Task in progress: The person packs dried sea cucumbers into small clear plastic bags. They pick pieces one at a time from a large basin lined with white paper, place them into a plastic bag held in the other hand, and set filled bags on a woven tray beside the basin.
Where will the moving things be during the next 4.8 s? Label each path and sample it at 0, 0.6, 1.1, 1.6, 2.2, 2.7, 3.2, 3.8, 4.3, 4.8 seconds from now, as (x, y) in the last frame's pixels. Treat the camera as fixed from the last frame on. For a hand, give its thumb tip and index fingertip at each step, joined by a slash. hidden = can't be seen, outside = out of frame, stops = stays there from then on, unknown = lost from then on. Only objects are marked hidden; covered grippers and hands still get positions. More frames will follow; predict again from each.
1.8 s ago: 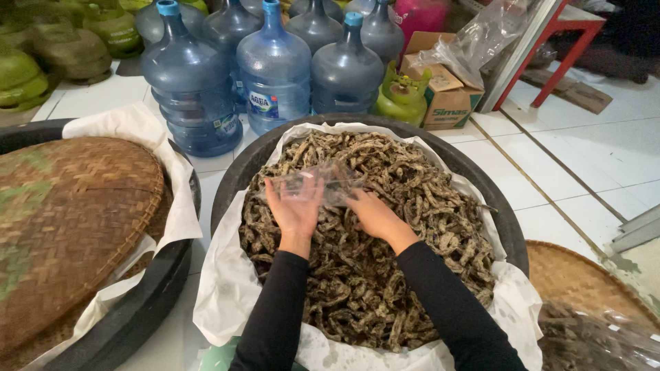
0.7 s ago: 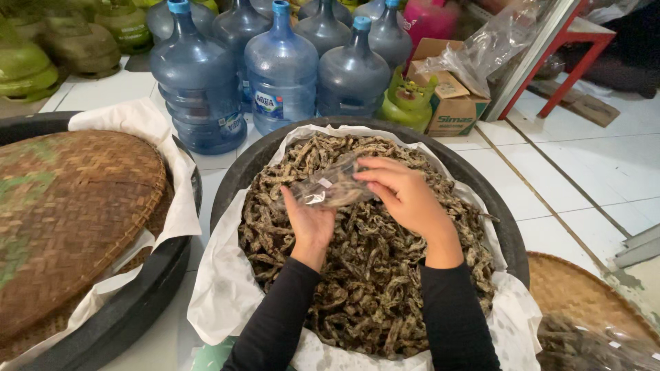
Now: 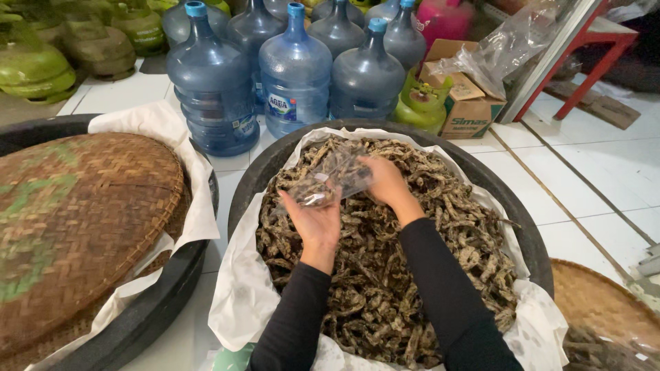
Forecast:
small clear plastic bag: (330, 179) (340, 179) (362, 196) (344, 193) (356, 194) (353, 196) (372, 206) (360, 200) (326, 192) (330, 193)
handful of dried sea cucumbers: hidden (449, 138) (400, 176) (371, 200) hidden hidden hidden hidden hidden hidden
left hand: (278, 192)/(308, 174) (285, 192)/(315, 175) (308, 184)/(342, 178) (277, 187)/(294, 158) (316, 179)/(327, 167) (325, 185)/(337, 181) (351, 193)/(361, 192) (346, 191)/(348, 188) (292, 193)/(306, 185) (294, 199)/(308, 183)
right hand: (360, 177)/(356, 156) (436, 135)/(452, 121) (395, 187)/(403, 166) (384, 231)/(388, 223) (371, 219)/(361, 210) (375, 214)/(378, 203) (386, 218)/(371, 192) (384, 213)/(380, 203) (395, 246)/(388, 213) (421, 197)/(438, 188)

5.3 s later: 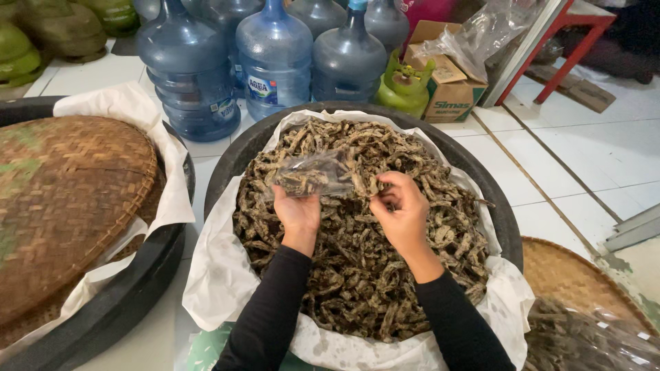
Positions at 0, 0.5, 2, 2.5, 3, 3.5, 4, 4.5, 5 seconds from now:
small clear plastic bag: (311, 173) (316, 178) (306, 170) (346, 184) (330, 179) (318, 173) (347, 185) (314, 172) (311, 172)
handful of dried sea cucumbers: (379, 189) (389, 188) (383, 192) (391, 198) hidden hidden hidden hidden hidden
left hand: (272, 185)/(291, 165) (280, 179)/(300, 161) (269, 176)/(284, 160) (313, 183)/(337, 171) (299, 179)/(318, 164) (285, 173)/(300, 164) (318, 176)/(336, 169) (279, 177)/(296, 162) (278, 176)/(297, 161)
right hand: (374, 195)/(382, 177) (385, 193)/(390, 176) (369, 191)/(374, 186) (388, 190)/(388, 186) (369, 201)/(362, 173) (369, 199)/(374, 192) (386, 191)/(391, 192) (375, 197)/(371, 184) (356, 236)/(338, 228)

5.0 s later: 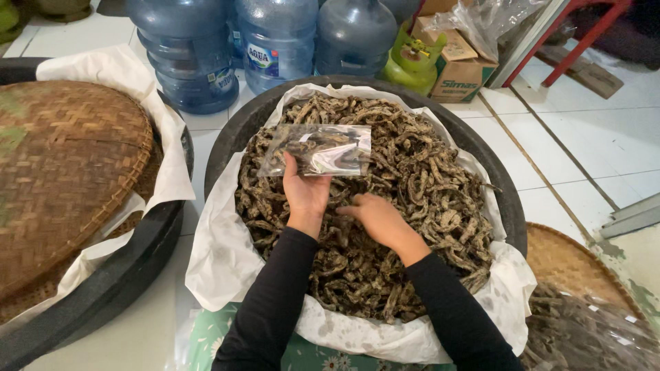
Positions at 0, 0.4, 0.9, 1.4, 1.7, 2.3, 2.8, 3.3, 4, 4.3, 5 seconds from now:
small clear plastic bag: (318, 150) (318, 151) (318, 152) (348, 162) (341, 164) (312, 154) (338, 167) (337, 159) (339, 170) (341, 168) (323, 162)
left hand: (284, 153)/(304, 139) (284, 154)/(306, 139) (285, 156)/(303, 142) (310, 160)/(334, 147) (316, 154)/(328, 149) (282, 148)/(300, 139) (306, 149)/(335, 142) (317, 149)/(336, 138) (316, 155)/(339, 153) (323, 159)/(341, 154) (300, 156)/(315, 146)
right hand: (362, 218)/(344, 210) (356, 226)/(349, 213) (352, 220)/(349, 212) (383, 179)/(395, 182) (378, 188)/(367, 181) (400, 177)/(397, 170) (382, 183)/(385, 179) unknown

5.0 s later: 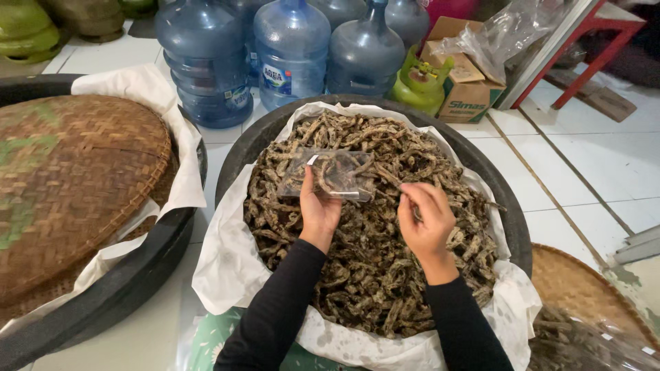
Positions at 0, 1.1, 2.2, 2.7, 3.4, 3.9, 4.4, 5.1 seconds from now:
small clear plastic bag: (328, 175) (650, 257) (631, 350) (600, 339) stops
left hand: (306, 169)/(321, 160) (410, 222)/(417, 210) (376, 200)/(376, 187) (154, 305)/(142, 295) (181, 323)/(162, 322) (217, 261)/(195, 256) (213, 253)/(201, 251) (98, 311)/(96, 311)
right hand: (400, 195)/(400, 187) (629, 302)/outside outside (616, 274)/(651, 256) (412, 191)/(414, 177) (420, 184)/(426, 171) stops

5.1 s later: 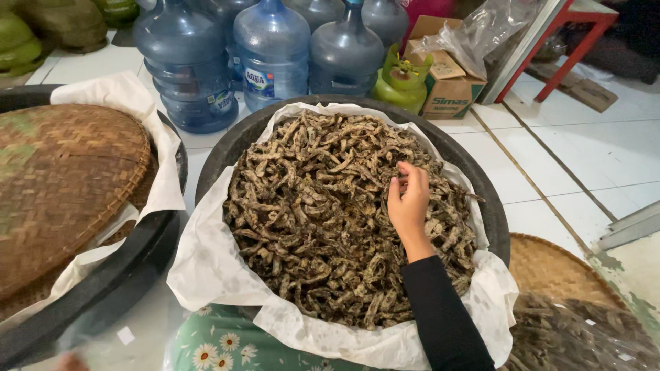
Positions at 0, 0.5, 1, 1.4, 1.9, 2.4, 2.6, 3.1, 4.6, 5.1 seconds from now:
small clear plastic bag: (115, 332) (144, 234) (315, 105) (345, 152) (410, 161) (350, 174) (349, 172) (299, 170) (337, 177) (340, 180)
handful of dried sea cucumbers: hidden hidden hidden hidden hidden hidden hidden hidden (424, 177) (402, 172)
left hand: (77, 317)/(76, 316) (239, 188)/(234, 178) (326, 153)/(327, 164) (356, 184)/(360, 177) (383, 217)/(385, 210) (345, 181)/(352, 159) (334, 180)/(350, 152) (256, 159)/(254, 153) (279, 173)/(300, 174) (290, 176)/(308, 176)
right hand: (396, 177)/(400, 165) (391, 180)/(395, 166) (369, 190)/(362, 177) (371, 189)/(365, 161) (397, 174)/(410, 145) (342, 199)/(333, 171) (345, 204)/(347, 173) (370, 194)/(385, 161) (453, 180)/(439, 150) (396, 179)/(409, 157)

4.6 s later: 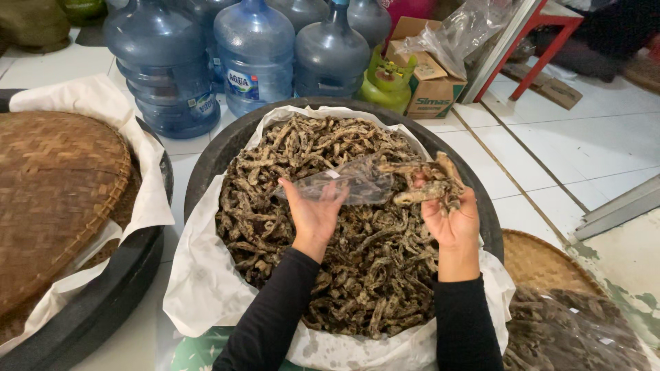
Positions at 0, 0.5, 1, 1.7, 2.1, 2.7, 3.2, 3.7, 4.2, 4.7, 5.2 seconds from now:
small clear plastic bag: (335, 183) (339, 186) (345, 190) (354, 186) (341, 190) (338, 187) (336, 187) (344, 189) (346, 195) (308, 168) (308, 172)
handful of dried sea cucumbers: (428, 182) (405, 178) (412, 184) (420, 182) (400, 181) (377, 187) (347, 192) (328, 194) (324, 193) (292, 179) (293, 182)
left hand: (277, 182)/(296, 182) (288, 185)/(304, 183) (295, 181)/(319, 185) (309, 175)/(325, 179) (306, 174)/(324, 181) (292, 177)/(318, 175) (274, 174)/(284, 149) (284, 176)/(293, 156) (290, 179)/(303, 162) (251, 194)/(265, 169) (252, 192)/(266, 168)
right hand: (459, 185)/(442, 155) (400, 185)/(412, 163) (414, 173)/(423, 164) (409, 175)/(423, 162) (391, 190)/(402, 164) (400, 188)/(404, 179) (379, 208)/(373, 203) (367, 208)/(370, 196) (361, 214)/(348, 199) (366, 243)/(350, 233) (371, 242)/(360, 232)

